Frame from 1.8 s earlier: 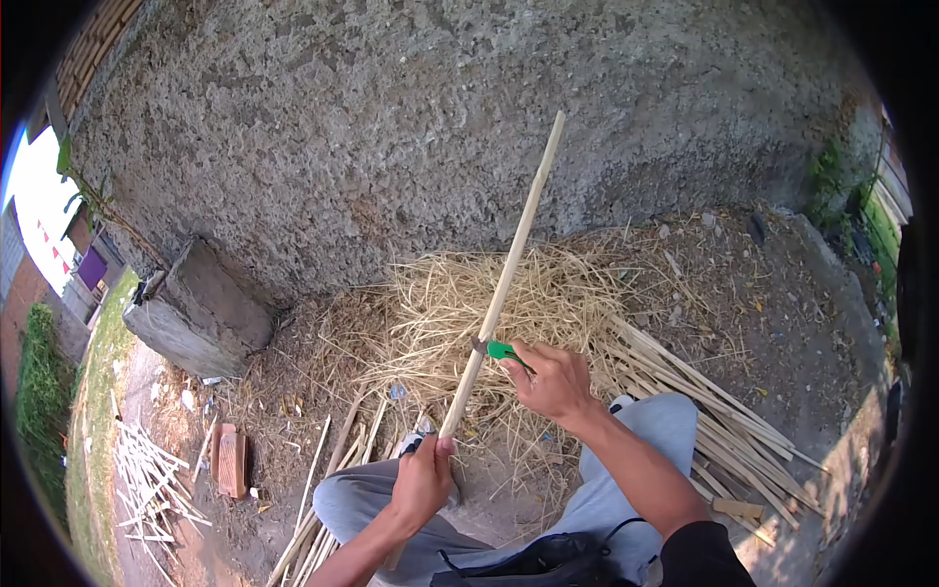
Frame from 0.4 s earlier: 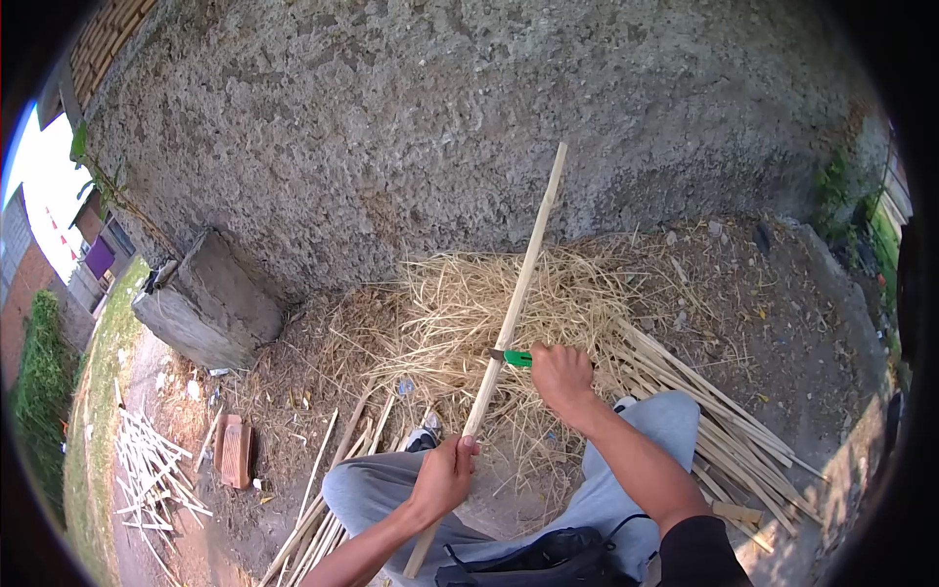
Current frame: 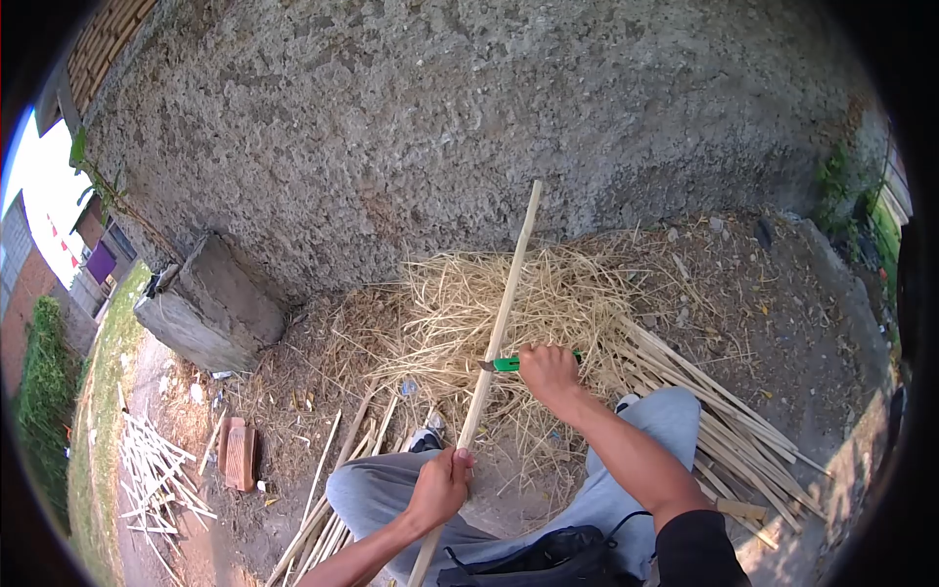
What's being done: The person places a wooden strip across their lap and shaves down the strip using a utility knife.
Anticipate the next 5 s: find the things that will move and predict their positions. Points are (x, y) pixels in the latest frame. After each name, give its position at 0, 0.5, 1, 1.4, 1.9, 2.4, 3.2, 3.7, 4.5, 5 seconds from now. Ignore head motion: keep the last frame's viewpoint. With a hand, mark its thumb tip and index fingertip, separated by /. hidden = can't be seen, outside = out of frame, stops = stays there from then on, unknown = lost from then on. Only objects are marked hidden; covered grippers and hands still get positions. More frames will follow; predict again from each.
long wooden strip: (483, 384) (484, 389) (481, 388) (467, 416) (497, 375) (490, 386) (489, 412) (484, 403) (504, 374) (532, 356)
green utility knife: (516, 364) (516, 364) (519, 355) (576, 319) (527, 383) (529, 368) (556, 343) (555, 340) (556, 345) (580, 322)
left hand: (463, 450)/(465, 467) (467, 446)/(474, 467) (461, 446)/(460, 464) (399, 507)/(401, 523) (436, 492)/(442, 511) (436, 511)/(440, 531) (418, 544)/(421, 565) (400, 550)/(402, 576) (452, 512)/(443, 529) (473, 462)/(456, 446)
right hand: (534, 359)/(533, 358) (533, 361)/(533, 363) (540, 357)/(538, 360) (581, 335)/(582, 336) (543, 383)/(540, 381) (545, 363)/(545, 364) (562, 359)/(562, 363) (554, 357)/(560, 359) (529, 346)/(527, 355) (543, 321)/(541, 326)

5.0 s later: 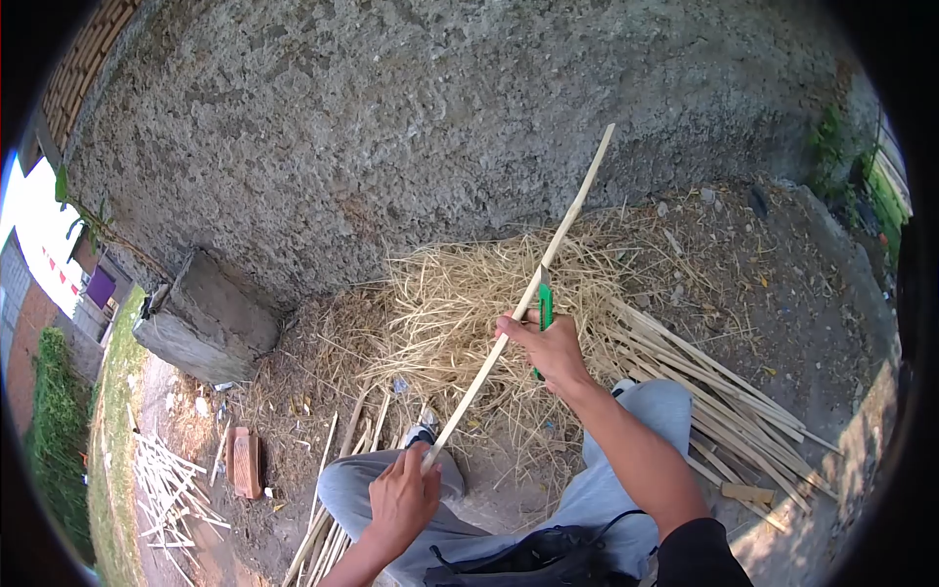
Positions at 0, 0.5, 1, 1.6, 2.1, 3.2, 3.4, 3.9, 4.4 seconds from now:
long wooden strip: (494, 355) (496, 357) (492, 359) (475, 365) (462, 362) (455, 371) (455, 361) (449, 359) (461, 373)
green utility knife: (546, 316) (545, 311) (542, 312) (539, 315) (492, 392) (481, 416) (480, 411) (475, 389) (496, 352)
left hand: (441, 467)/(423, 451) (434, 463)/(424, 456) (434, 461)/(419, 454) (414, 475)/(408, 472) (419, 463)/(434, 480) (466, 435)/(454, 446) (457, 435)/(448, 441) (441, 432)/(434, 437) (447, 442)/(437, 444)
right hand: (504, 318)/(505, 322) (495, 323)/(514, 336) (495, 321)/(508, 334) (497, 318)/(502, 331) (496, 384)/(498, 374) (488, 421)/(487, 414) (489, 412)/(491, 410) (487, 387)/(490, 391) (510, 356)/(512, 360)

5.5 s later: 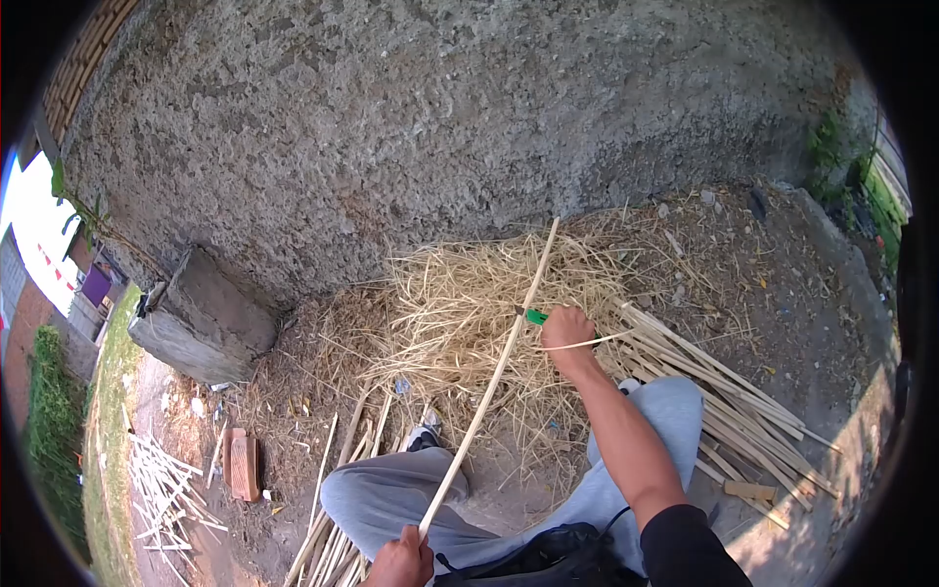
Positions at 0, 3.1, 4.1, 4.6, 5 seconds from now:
long wooden strip: (478, 414) (420, 466) (459, 401) stops
green utility knife: (543, 318) (574, 267) (596, 285) (599, 290) (592, 288)
left hand: (424, 544)/(417, 535) outside (342, 536)/(326, 522) (359, 538)/(322, 510) (426, 448)/(395, 422)
right hand: (552, 321)/(553, 325) (564, 287)/(582, 288) (571, 257)/(564, 261) (576, 261)/(568, 265) (570, 257)/(559, 260)

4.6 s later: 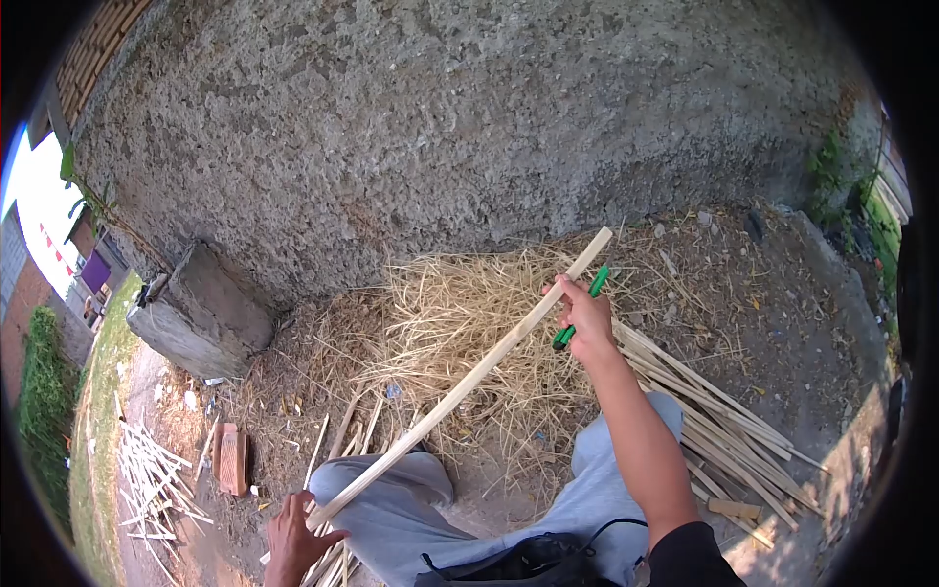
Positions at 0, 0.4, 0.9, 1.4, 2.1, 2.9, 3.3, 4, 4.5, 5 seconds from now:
long wooden strip: (445, 406) (438, 405) (451, 381) (451, 409) (454, 422) (438, 432) (443, 426) (449, 432) stops
green utility knife: (584, 305) (576, 303) (573, 295) (561, 304) (532, 321) (482, 357) (472, 384) (483, 394) (491, 394) (491, 384)
left hand: (342, 531)/(308, 501) (410, 445)/(382, 419) (480, 376)/(465, 349) (470, 396)/(470, 389) (478, 383)/(480, 399) (439, 401)/(448, 418) (446, 399)/(452, 415) (453, 404)/(460, 420) (455, 402)/(464, 417) (455, 405)/(465, 413)
right hand: (563, 277)/(556, 280) (557, 273)/(547, 276) (551, 266)/(540, 272) (523, 287)/(528, 298) (493, 312)/(504, 329) (476, 367)/(488, 359) (472, 389)/(474, 371) (484, 401)/(495, 392) (495, 394)/(502, 395) (479, 382)/(491, 396)

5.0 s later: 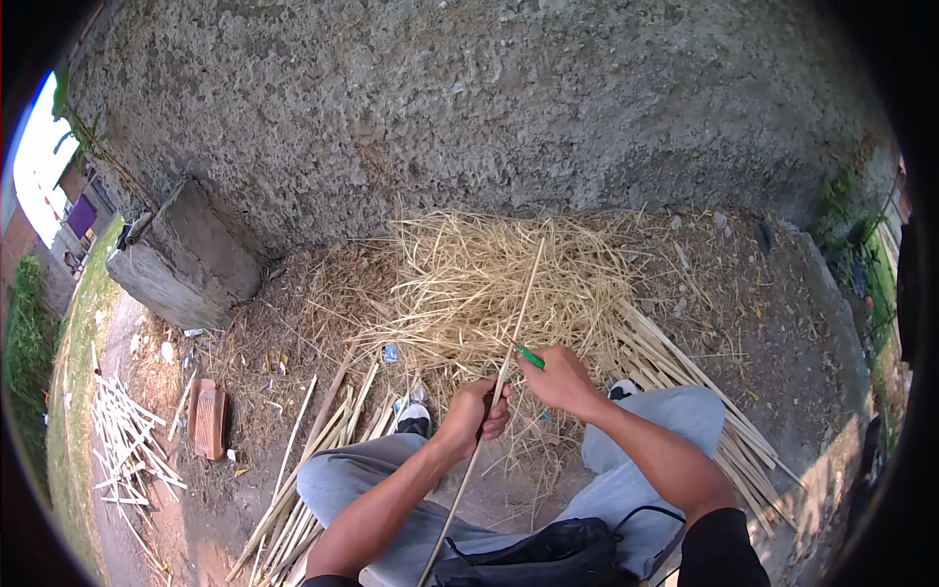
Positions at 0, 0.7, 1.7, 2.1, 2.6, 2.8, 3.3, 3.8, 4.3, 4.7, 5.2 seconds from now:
long wooden strip: (489, 414) (504, 409) (491, 410) (495, 410) (489, 416) (453, 404) (491, 405) (499, 422) (490, 407) (496, 409) (491, 421)
green utility knife: (536, 361) (546, 335) (530, 366) (533, 361) (598, 294) (582, 318) (545, 357) (569, 328) (546, 353) (541, 367) (602, 315)
left hand: (495, 383)/(507, 393) (494, 390)/(515, 414) (490, 392)/(500, 414) (491, 389)/(500, 421) (480, 408)/(482, 445) (456, 381)/(462, 411) (497, 378)/(504, 409) (501, 406)/(498, 438) (495, 388)/(498, 419) (508, 396)/(497, 412) (495, 422)/(483, 439)
right hand: (524, 358)/(533, 374) (525, 346)/(532, 359) (527, 368)/(534, 365) (540, 356)/(545, 361) (600, 305)/(604, 308) (579, 323)/(586, 325) (547, 358)/(552, 358) (584, 330)/(585, 338) (551, 355)/(558, 355) (547, 368)/(549, 371) (605, 323)/(606, 327)

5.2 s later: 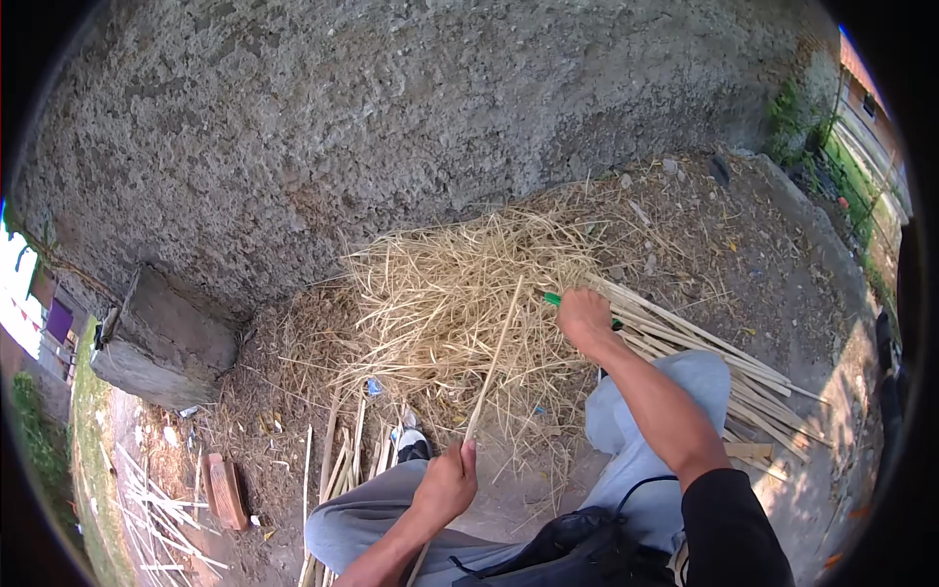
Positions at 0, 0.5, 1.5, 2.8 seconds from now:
long wooden strip: (467, 440) (460, 421) (480, 439) (467, 433)
green utility knife: (560, 301) (512, 337) (545, 302) (507, 370)
left hand: (469, 440)/(465, 459) (453, 398)/(467, 413) (477, 435)/(481, 463) (463, 412)/(476, 439)
right hand: (565, 308)/(569, 312) (512, 342)/(519, 343) (556, 310)/(558, 312) (519, 363)/(520, 363)

